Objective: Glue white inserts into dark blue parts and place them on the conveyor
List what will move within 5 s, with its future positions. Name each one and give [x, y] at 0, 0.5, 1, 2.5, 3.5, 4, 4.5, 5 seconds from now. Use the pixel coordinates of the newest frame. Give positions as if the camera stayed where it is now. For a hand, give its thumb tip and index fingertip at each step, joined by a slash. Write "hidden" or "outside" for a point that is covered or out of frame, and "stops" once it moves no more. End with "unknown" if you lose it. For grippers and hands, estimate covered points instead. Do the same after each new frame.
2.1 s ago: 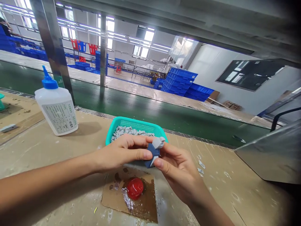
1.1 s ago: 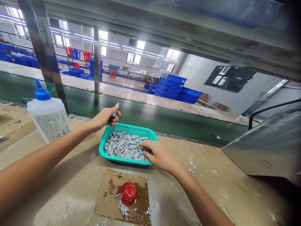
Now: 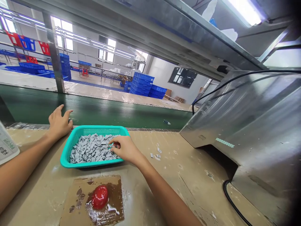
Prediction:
dark blue part with pale tip: [166, 122] [166, 122] [166, 122] [166, 122] [166, 122] [166, 122] [127, 117] [95, 121]
small white insert: hidden hidden [115, 143] [101, 182] [97, 186] [100, 187] [114, 176] [113, 168]
left hand: [74, 119]/[73, 112] [75, 123]/[78, 124] [75, 123]/[79, 123] [92, 122]/[96, 114] [93, 120]/[94, 116] [113, 121]/[118, 115] [130, 115]/[131, 114] [103, 121]/[110, 119]
right hand: [112, 149]/[108, 146] [115, 144]/[108, 139] [111, 145]/[114, 143] [109, 178]/[102, 184] [104, 180]/[96, 190] [108, 181]/[100, 192] [119, 174]/[111, 175] [118, 167]/[116, 167]

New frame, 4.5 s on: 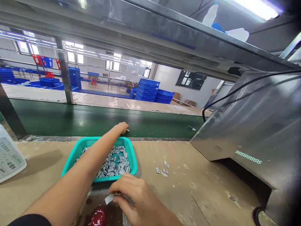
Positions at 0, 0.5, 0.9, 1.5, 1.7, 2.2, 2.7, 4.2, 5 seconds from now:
dark blue part with pale tip: [127, 130] [98, 140] [91, 154] [92, 170] [92, 172] [76, 148] [78, 167] hidden [23, 136]
small white insert: [110, 199] [108, 190] [111, 173] [109, 163] [108, 166] [99, 148] hidden hidden hidden
small white insert: hidden hidden hidden hidden hidden hidden hidden [123, 161] [133, 163]
left hand: [133, 125]/[133, 124] [102, 135]/[109, 132] [102, 151]/[107, 146] [108, 178]/[99, 167] [109, 180]/[97, 170] [99, 151]/[105, 148] [100, 157]/[104, 171] [88, 130]/[85, 117] [99, 144]/[107, 137]
right hand: [116, 197]/[107, 197] [114, 189]/[111, 189] [111, 175]/[113, 172] [116, 167]/[110, 166] [115, 169]/[108, 171] [104, 181]/[95, 157] [117, 157]/[119, 142] [121, 160]/[124, 156] [130, 163]/[133, 162]

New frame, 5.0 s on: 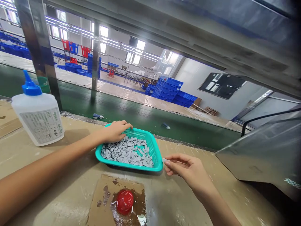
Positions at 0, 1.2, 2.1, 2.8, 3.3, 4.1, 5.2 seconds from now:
dark blue part with pale tip: [166, 126] [166, 126] hidden [129, 134] [131, 136] [131, 139] [138, 160]
small white insert: [164, 161] [163, 164] [166, 164] [128, 191] [126, 194] [126, 194] [147, 159]
left hand: [126, 134]/[132, 129] [124, 136]/[131, 129] [146, 122]/[145, 120] [132, 142]/[135, 138] [131, 137]/[132, 138] [134, 142]/[135, 139] [145, 167]/[135, 157]
right hand: [163, 160]/[163, 160] [161, 163]/[162, 164] [167, 167]/[167, 167] [135, 192]/[128, 194] [134, 190]/[126, 195] [134, 191]/[125, 199] [148, 161]/[148, 159]

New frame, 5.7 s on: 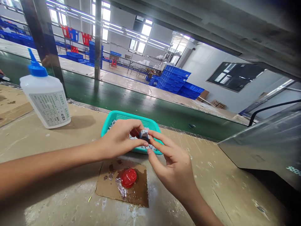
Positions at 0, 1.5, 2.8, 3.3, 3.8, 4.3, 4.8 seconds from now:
dark blue part with pale tip: [144, 135] [131, 120] [105, 96] stops
dark blue part with pale tip: [192, 126] [192, 126] [192, 126] [170, 115] [151, 106] [130, 116] [130, 116]
small white insert: hidden hidden [171, 150] [168, 152] [151, 167] [134, 171] [131, 171]
left hand: [149, 144]/[142, 139] [144, 132]/[143, 132] [140, 110]/[146, 105] [164, 116]/[163, 114] [145, 112]/[148, 107] [137, 120]/[139, 117] [137, 123]/[139, 116]
right hand: [150, 148]/[142, 139] [146, 134]/[141, 136] [169, 149]/[170, 150] [168, 152]/[167, 152] [156, 169]/[152, 168] [140, 169]/[136, 172] [137, 166]/[134, 174]

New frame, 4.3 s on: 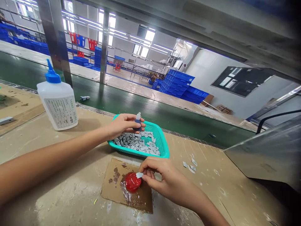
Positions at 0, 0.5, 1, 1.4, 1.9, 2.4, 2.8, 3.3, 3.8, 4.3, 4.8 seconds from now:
dark blue part with pale tip: [138, 122] [138, 122] [138, 125] [140, 125] [140, 125] [139, 125] [141, 126] [155, 142] [153, 136] [150, 125] [115, 106]
small white insert: [139, 175] [136, 175] [137, 173] [137, 173] [137, 173] [138, 174] [140, 174] [161, 144] [157, 138] hidden hidden
left hand: [142, 124]/[144, 122] [142, 127]/[144, 121] [141, 129]/[145, 123] [142, 129]/[144, 124] [142, 131]/[143, 127] [142, 130]/[142, 126] [143, 132]/[143, 128] [157, 150]/[150, 144] [158, 142]/[160, 135] [153, 130]/[157, 124] [120, 108]/[119, 102]
right hand: [145, 174]/[140, 176] [142, 171]/[138, 179] [144, 170]/[139, 178] [143, 169]/[139, 177] [144, 170]/[140, 177] [145, 170]/[141, 177] [149, 172]/[143, 179] [161, 146]/[160, 144] [158, 144]/[156, 144] [165, 137]/[166, 130] [164, 138]/[164, 133]

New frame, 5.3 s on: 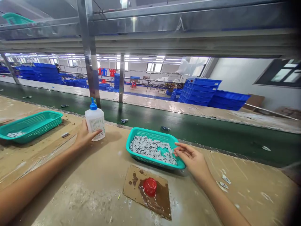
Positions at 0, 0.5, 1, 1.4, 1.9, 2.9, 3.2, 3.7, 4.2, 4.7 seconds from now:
dark blue part with pale tip: [166, 129] [166, 129] [166, 129] [166, 129] [166, 129] [166, 129] [150, 122] [136, 116] [149, 139] [150, 145]
white glue bottle with blue nozzle: [95, 122] [112, 157] [116, 164] [120, 165] [110, 147] [95, 120] stops
small white insert: hidden hidden hidden hidden hidden [174, 149] [181, 159] [184, 165] [153, 178] [153, 177]
left hand: [101, 129]/[91, 116] [99, 157]/[109, 148] [100, 156]/[117, 157] [105, 155]/[121, 156] unknown
right hand: [175, 148]/[176, 144] [180, 150]/[180, 143] [180, 150]/[180, 144] [180, 151]/[179, 144] [171, 154]/[164, 149] [175, 146]/[173, 149] [181, 158]/[182, 158] [182, 166]/[185, 168] [153, 178]/[153, 179] [155, 176]/[153, 177]

